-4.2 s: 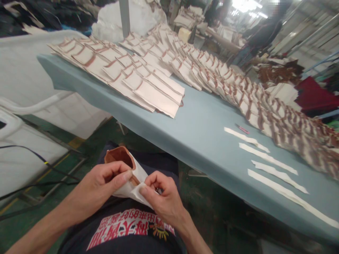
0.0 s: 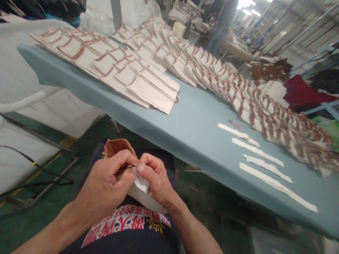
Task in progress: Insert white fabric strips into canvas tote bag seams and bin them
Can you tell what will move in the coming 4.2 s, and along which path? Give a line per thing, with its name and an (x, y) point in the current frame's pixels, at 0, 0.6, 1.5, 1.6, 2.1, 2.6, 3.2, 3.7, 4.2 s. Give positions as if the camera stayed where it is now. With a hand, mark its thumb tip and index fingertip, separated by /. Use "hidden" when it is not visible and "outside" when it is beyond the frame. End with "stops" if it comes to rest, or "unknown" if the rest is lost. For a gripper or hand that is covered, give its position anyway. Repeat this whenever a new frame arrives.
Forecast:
cream canvas tote bag with brown lining: (133, 182) (134, 181) (138, 181) (139, 181) (141, 185) (143, 187) (140, 181) (145, 186) (143, 195)
left hand: (129, 168)/(135, 177) (129, 165)/(133, 170) (140, 178)/(145, 181) (143, 180)/(146, 183) (135, 173)/(141, 184) (132, 168)/(137, 172) (133, 169)/(144, 177) (136, 173)/(152, 170) (133, 176)/(142, 180)
right hand: (130, 166)/(144, 174) (135, 189)/(154, 184) (146, 177)/(138, 163) (146, 177)/(138, 163) (142, 178)/(143, 174) (138, 172)/(148, 170) (138, 174)/(149, 175) (147, 162)/(153, 175) (135, 198)/(156, 192)

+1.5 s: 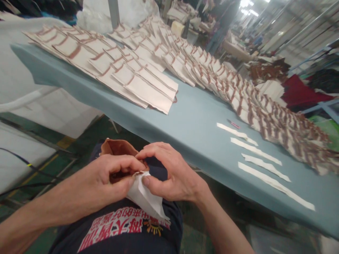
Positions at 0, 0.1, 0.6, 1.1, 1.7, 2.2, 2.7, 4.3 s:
cream canvas tote bag with brown lining: (136, 183) (136, 183) (139, 187) (141, 190) (137, 183) (143, 188) (140, 198) (147, 201)
left hand: (137, 180)/(143, 183) (141, 181)/(144, 185) (133, 175)/(138, 186) (129, 170)/(134, 174) (130, 171)/(141, 178) (133, 174)/(149, 171) (129, 179)/(139, 183) (138, 186)/(127, 215)
right hand: (143, 179)/(135, 164) (144, 179)/(136, 165) (140, 180)/(141, 175) (136, 173)/(145, 171) (135, 177)/(147, 177) (144, 163)/(151, 176) (131, 201)/(153, 194) (140, 189)/(147, 197)

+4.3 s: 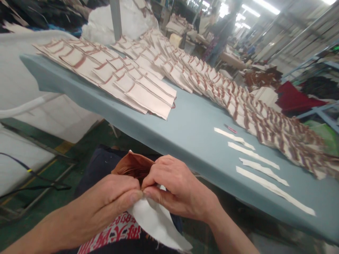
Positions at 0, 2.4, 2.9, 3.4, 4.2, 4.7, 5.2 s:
cream canvas tote bag with brown lining: (146, 203) (156, 175) (146, 158) (140, 140) (139, 166) (129, 169) (129, 170)
right hand: (139, 191)/(146, 199) (172, 148)/(170, 153) (171, 148)/(163, 153) (132, 155)/(130, 157) (146, 166)/(146, 173) (125, 187)/(138, 186) (132, 181)/(139, 184)

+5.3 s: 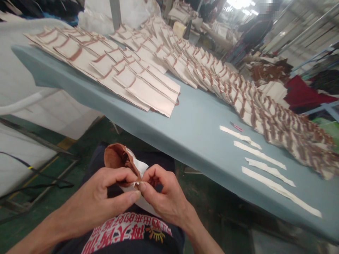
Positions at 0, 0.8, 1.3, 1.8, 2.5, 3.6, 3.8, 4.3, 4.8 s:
cream canvas tote bag with brown lining: (131, 175) (138, 208) (140, 212) (140, 209) (144, 197) (137, 166) (135, 158) (136, 162) (136, 165)
left hand: (135, 186)/(133, 198) (131, 197)/(120, 213) (135, 199)/(125, 217) (132, 191)/(123, 212) (136, 175)/(135, 197) (140, 156)/(139, 162) (138, 154)/(132, 170) unknown
right hand: (135, 186)/(143, 188) (131, 204)/(128, 198) (135, 195)/(135, 203) (138, 187)/(141, 196) (131, 160)/(136, 169) (146, 177)/(142, 182) (146, 178)/(146, 179) (142, 175)/(152, 170) (181, 166)/(183, 173)

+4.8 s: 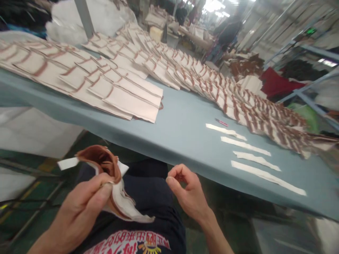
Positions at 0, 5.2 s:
cream canvas tote bag with brown lining: (113, 185) (152, 168)
white fabric strip: (227, 131) (186, 131)
left hand: (106, 180)/(104, 203) (153, 163)/(152, 170)
right hand: (165, 175)/(168, 182) (170, 147)/(168, 148)

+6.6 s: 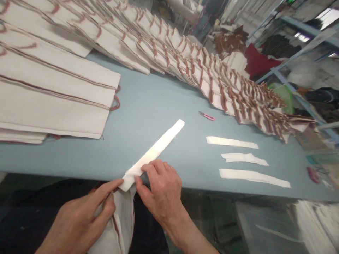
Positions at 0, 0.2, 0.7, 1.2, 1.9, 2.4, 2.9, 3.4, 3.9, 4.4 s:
cream canvas tote bag with brown lining: (118, 224) (115, 224) (111, 229) (115, 232) (120, 232) (121, 229) (122, 238) (112, 239) (103, 239) (94, 246)
left hand: (110, 197)/(119, 183) (109, 196)/(117, 182) (111, 193)/(122, 180) (119, 192)/(131, 171) (122, 189)/(137, 176) (126, 184)/(139, 173) (124, 191)/(138, 176) unknown
right hand: (139, 173)/(141, 175) (146, 168)/(143, 177) (147, 170)/(143, 176) (148, 171)/(143, 176) (152, 175)/(147, 182) (152, 174)/(147, 179) (153, 175)/(148, 180) (153, 176)/(149, 181) (154, 174)/(151, 176) (153, 187)/(141, 168)

